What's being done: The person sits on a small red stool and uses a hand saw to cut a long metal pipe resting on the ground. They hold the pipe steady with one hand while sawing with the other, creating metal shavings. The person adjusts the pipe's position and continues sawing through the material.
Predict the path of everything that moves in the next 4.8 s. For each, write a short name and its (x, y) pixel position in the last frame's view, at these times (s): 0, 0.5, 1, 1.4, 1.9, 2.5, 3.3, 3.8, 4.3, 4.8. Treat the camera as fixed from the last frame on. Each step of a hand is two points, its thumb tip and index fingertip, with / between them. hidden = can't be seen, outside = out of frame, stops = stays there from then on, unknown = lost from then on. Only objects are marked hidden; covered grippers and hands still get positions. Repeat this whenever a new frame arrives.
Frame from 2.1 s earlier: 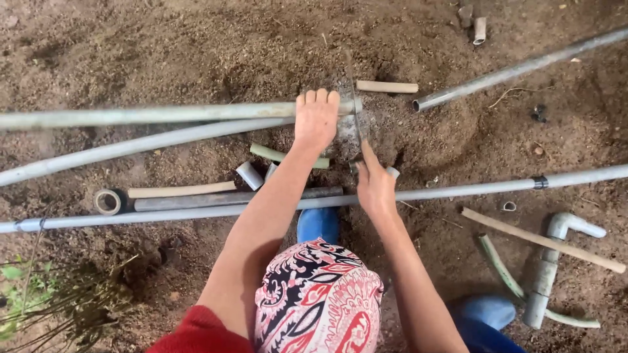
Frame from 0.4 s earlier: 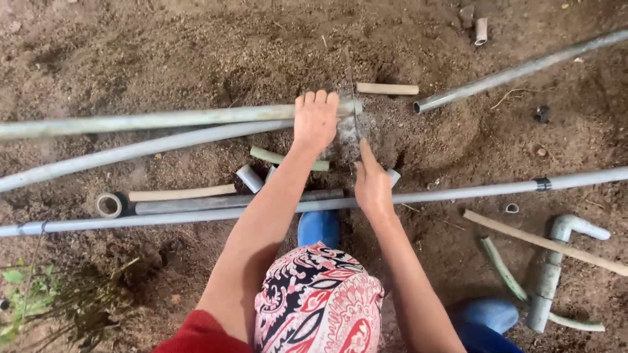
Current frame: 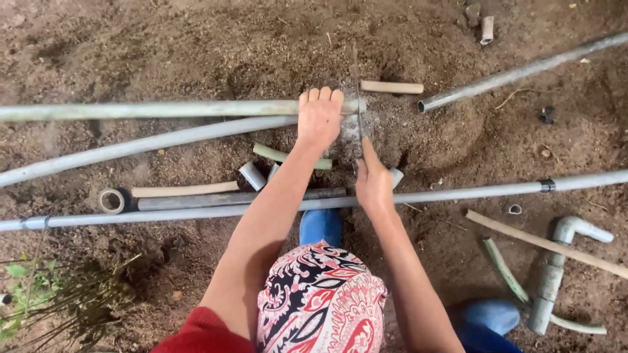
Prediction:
thin hand saw blade: (358, 103) (355, 108) (356, 112) (356, 109) (357, 123) (354, 106) (354, 104) (357, 122) (357, 127) (358, 122)
right hand: (360, 165)/(364, 141) (360, 169)/(365, 144) (360, 170)/(363, 145) (359, 168)/(363, 144) (359, 176)/(364, 150) (356, 163)/(363, 139) (351, 164)/(364, 147) (362, 183)/(365, 160) (365, 188)/(367, 164) (362, 181)/(366, 153)

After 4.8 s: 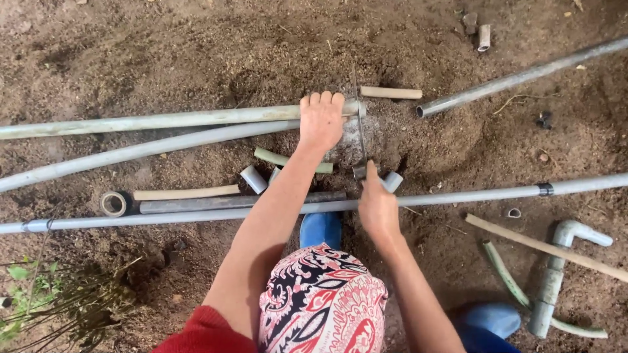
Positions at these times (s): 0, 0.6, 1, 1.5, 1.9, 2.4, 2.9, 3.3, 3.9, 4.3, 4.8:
long pale green-grey pipe: (176, 121) (174, 119) (174, 119) (173, 119) (172, 119) (169, 116) (200, 111) (241, 113) (135, 135) (123, 131) (121, 118)
thin hand saw blade: (361, 125) (360, 125) (360, 122) (359, 121) (359, 124) (357, 114) (393, 114) (440, 111) (364, 119) (375, 118) (378, 121)
left hand: (343, 118)/(334, 105) (343, 119)/(334, 106) (342, 119)/(334, 106) (343, 118)/(334, 105) (341, 117)/(333, 105) (340, 115)/(333, 102) (359, 106)/(361, 86) (378, 98)/(382, 78) (319, 101)/(324, 76) (332, 94)/(338, 59) (333, 85)/(338, 58)
right hand: (366, 183)/(370, 156) (366, 188)/(372, 160) (357, 181)/(370, 160) (362, 179)/(368, 159) (364, 181)/(367, 159) (364, 175)/(367, 152) (385, 182)/(395, 155) (418, 195)/(434, 167) (362, 197)/(372, 165) (376, 194)/(379, 162) (377, 194)/(382, 165)

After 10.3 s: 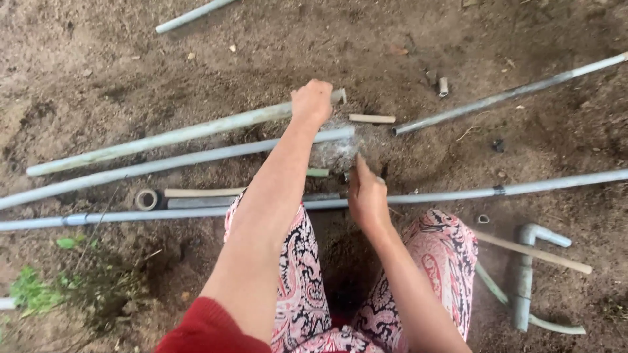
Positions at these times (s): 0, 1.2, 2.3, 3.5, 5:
thin hand saw blade: (348, 120) (354, 113) (354, 114) (350, 119) (352, 104)
left hand: (322, 105)/(325, 102) (332, 115)/(334, 105) (333, 114)/(334, 101) (328, 108)/(329, 98) (334, 111)/(335, 101)

